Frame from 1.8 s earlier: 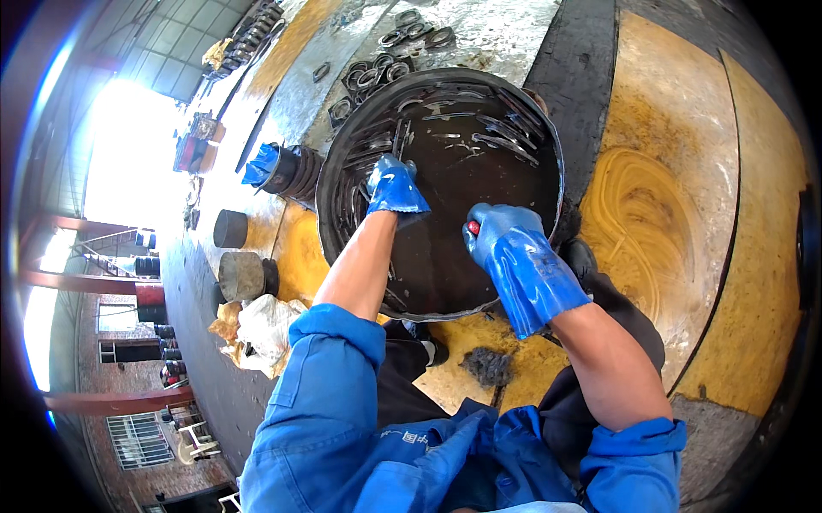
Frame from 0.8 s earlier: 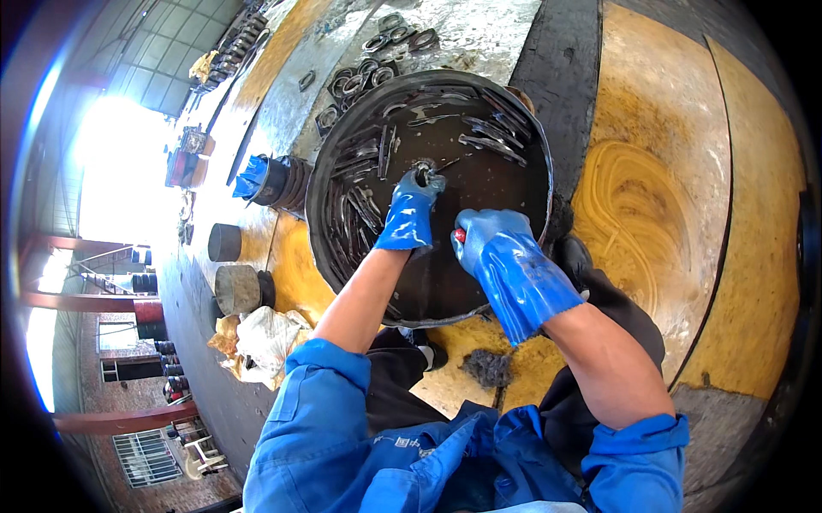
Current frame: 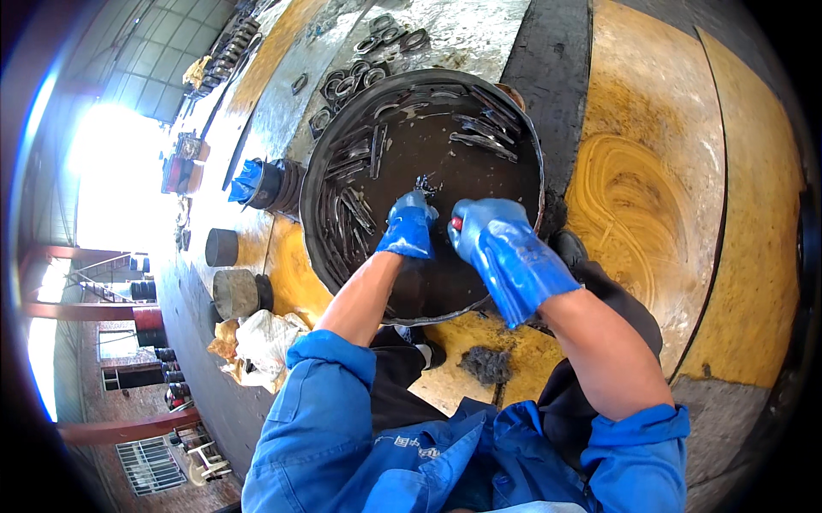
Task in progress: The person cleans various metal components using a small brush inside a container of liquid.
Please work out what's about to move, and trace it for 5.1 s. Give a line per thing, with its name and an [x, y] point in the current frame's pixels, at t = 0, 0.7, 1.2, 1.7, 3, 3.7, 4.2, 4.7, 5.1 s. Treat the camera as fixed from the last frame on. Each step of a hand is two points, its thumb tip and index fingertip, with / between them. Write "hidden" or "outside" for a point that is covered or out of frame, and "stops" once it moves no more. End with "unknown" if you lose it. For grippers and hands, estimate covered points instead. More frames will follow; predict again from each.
small brush with red-tipped handle: [457, 224] [450, 234] [475, 220] [454, 189] [439, 248] [453, 199] [449, 202] [450, 178] [465, 191]
square metal plate with round hole: [423, 187] [430, 244] [441, 245] [423, 222] [417, 230] [424, 218] [424, 217] [416, 226] [409, 218]
left hand: [433, 214]/[422, 208] [431, 257]/[417, 248] [448, 262]/[435, 240] [431, 227]/[434, 227] [410, 227]/[434, 229] [430, 224]/[435, 221] [427, 225]/[423, 233] [385, 225]/[395, 226] [378, 233]/[398, 232]
right hand: [456, 227]/[463, 224] [449, 236]/[454, 237] [463, 212]/[475, 213] [454, 175]/[457, 178] [432, 253]/[424, 247] [445, 196]/[444, 195] [441, 200]/[440, 196] [443, 170]/[439, 168] [458, 178]/[460, 177]

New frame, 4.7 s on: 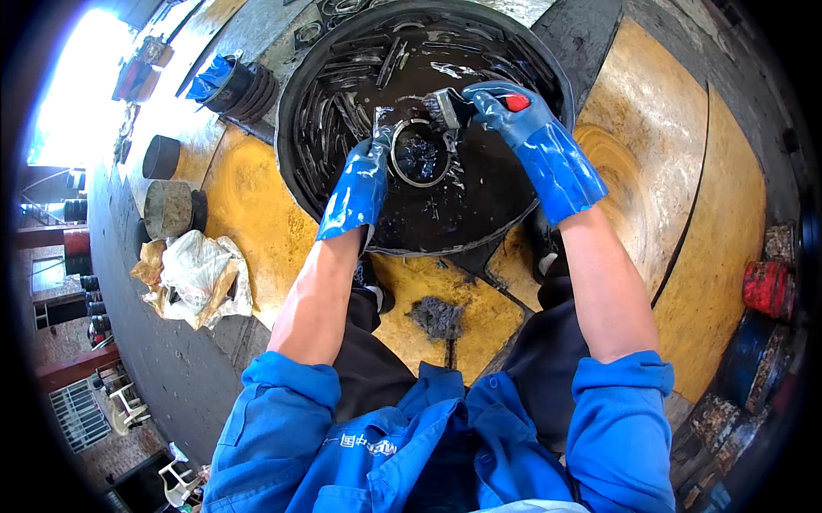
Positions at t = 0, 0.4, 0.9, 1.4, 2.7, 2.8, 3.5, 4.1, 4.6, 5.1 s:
small brush with red-tipped handle: [478, 108] [486, 126] [453, 181] [445, 184] [450, 180] [451, 178] [438, 183] [451, 161] [483, 124] [473, 121]
square metal plate with round hole: [416, 150] [408, 141] [404, 166] [404, 174] [414, 159] [410, 160] [411, 160] [412, 156] [417, 159] [421, 165]
left hand: [385, 140]/[388, 146] [369, 149]/[389, 154] [380, 164]/[405, 171] [388, 162]/[409, 169] [391, 141]/[397, 148] [385, 143]/[392, 150] [391, 146]/[400, 148] [386, 148]/[397, 153] [401, 143]/[409, 145] [397, 145]/[401, 148]
right hand: [475, 98]/[468, 95] [486, 111]/[483, 112] [442, 178]/[444, 175] [435, 182]/[431, 178] [471, 194]/[449, 186] [471, 192]/[449, 184] [450, 200]/[434, 192] [445, 162]/[440, 152] [479, 124]/[473, 114] [468, 119]/[462, 111]

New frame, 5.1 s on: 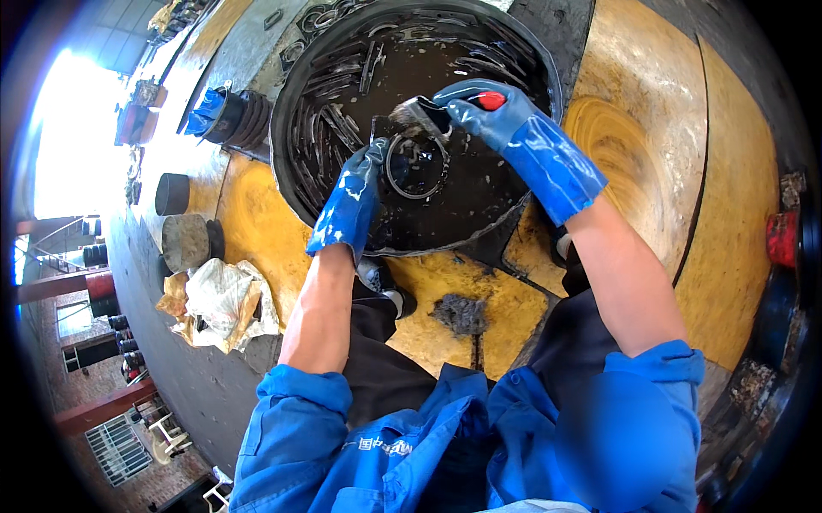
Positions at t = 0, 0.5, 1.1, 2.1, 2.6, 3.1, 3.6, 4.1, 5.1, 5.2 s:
small brush with red-tipped handle: [455, 110] [473, 135] [452, 160] [444, 161] [443, 177] [462, 146] [439, 183] [460, 153] stops
square metal plate with round hole: [414, 163] [404, 147] [414, 147] [405, 152] [400, 154] [390, 151] [410, 140] [403, 154] [404, 146] [407, 142]
left hand: [384, 147]/[391, 149] [366, 147]/[379, 143] [418, 166]/[398, 134] [391, 144]/[396, 143] [406, 157]/[405, 169] [394, 151]/[401, 152] [416, 153]/[415, 151] [422, 169]/[415, 149] [422, 153]/[395, 125] [424, 149]/[400, 118]
right hand: [449, 109]/[441, 102] [476, 117]/[471, 117] [448, 167]/[438, 157] [438, 153]/[433, 153] [449, 181]/[440, 176] [448, 135]/[440, 141] [447, 190]/[434, 181] [442, 153]/[440, 164] [442, 170]/[439, 164] [445, 167]/[443, 160]

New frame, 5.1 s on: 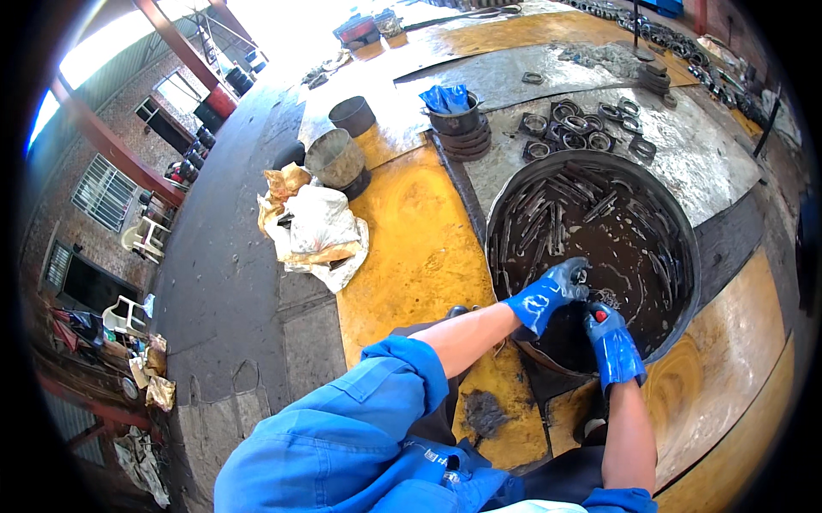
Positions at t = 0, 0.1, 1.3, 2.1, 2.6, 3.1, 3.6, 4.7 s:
small brush with red-tipped handle: [598, 313] [601, 313] [599, 307] [621, 296] [609, 299] [609, 286] [604, 302] [603, 305]
square metal plate with round hole: [579, 277] [582, 276] [582, 269] [577, 274] [565, 261] [561, 259] [563, 278] [583, 285]
left hand: [586, 293]/[585, 258] [589, 291]/[590, 257] [587, 292]/[579, 261] [571, 291]/[576, 273] [559, 287]/[560, 262] [556, 280]/[554, 254] [559, 302]/[558, 283] [582, 283]/[578, 279]
right hand: [587, 314]/[587, 308] [590, 314]/[590, 308] [594, 306]/[593, 304] [606, 307]/[599, 307] [592, 300]/[585, 300] [593, 306]/[595, 294] [589, 309]/[587, 307] [594, 299]/[587, 299]

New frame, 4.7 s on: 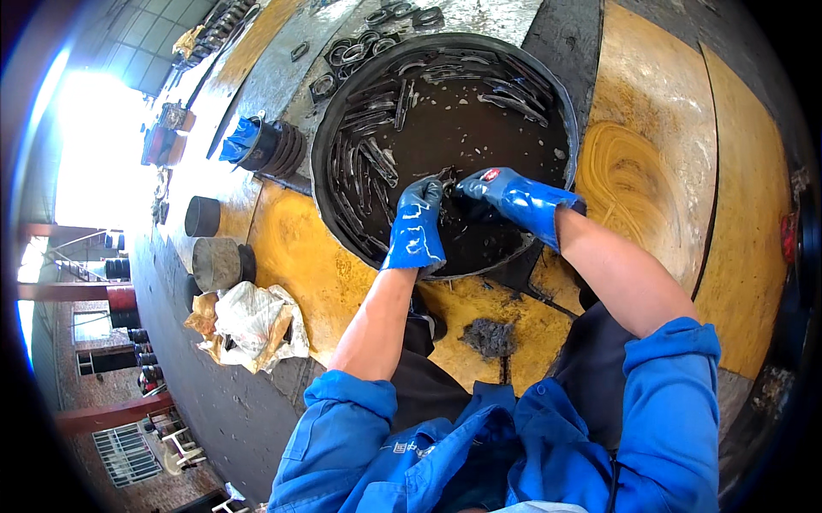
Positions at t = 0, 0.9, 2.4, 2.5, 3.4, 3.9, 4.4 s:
small brush with red-tipped handle: [475, 183] [471, 206] [471, 216] [470, 206] [473, 215] [472, 204] [481, 191]
left hand: [439, 184]/[437, 181] [452, 181]/[445, 162] [454, 183]/[449, 175] [459, 188]/[450, 170] [448, 179]/[443, 178] [450, 177]/[450, 174] [445, 187]/[443, 183]
right hand: [460, 188]/[457, 192] [472, 209]/[466, 201] [476, 218]/[471, 213] [479, 212]/[473, 205] [477, 219]/[471, 212] [480, 212]/[473, 201] [471, 206]/[467, 199]

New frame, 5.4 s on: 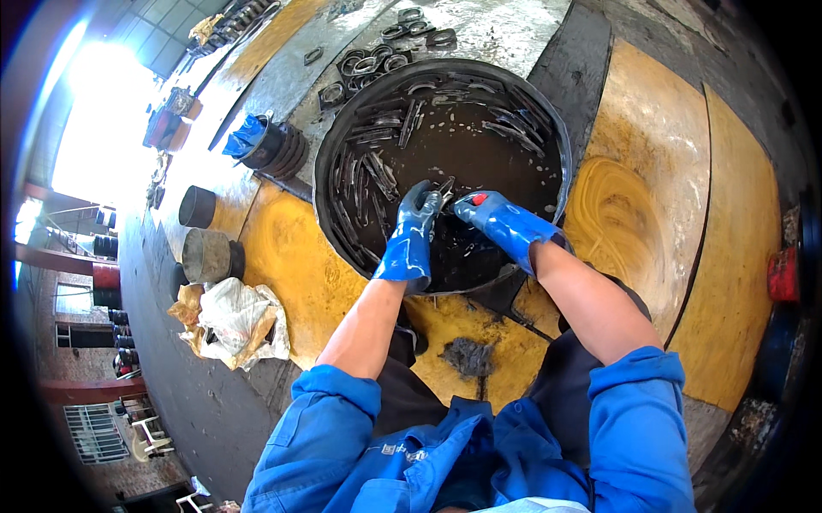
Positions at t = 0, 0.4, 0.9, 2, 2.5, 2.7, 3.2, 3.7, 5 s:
small brush with red-tipped handle: [467, 204] [460, 229] [464, 226] [478, 192] [457, 216] [450, 204] [476, 175] [479, 171] [453, 213]
square metal plate with round hole: [441, 196] [438, 203] [446, 197] [436, 194] [449, 189] [438, 206] [452, 196] [445, 184] [423, 170]
left hand: [435, 193]/[428, 183] [446, 208]/[436, 194] [453, 202]/[449, 194] [454, 216]/[436, 195] [435, 201]/[460, 203] [437, 200]/[456, 198] [463, 214]/[448, 187] [447, 205]/[444, 193] [396, 180]/[404, 171]
right hand: [458, 212]/[455, 217] [465, 239]/[460, 235] [472, 235]/[465, 229] [468, 195]/[466, 188] [458, 223]/[447, 211] [453, 214]/[444, 204] [477, 179]/[470, 167] [482, 178]/[476, 165] [456, 218]/[446, 206]

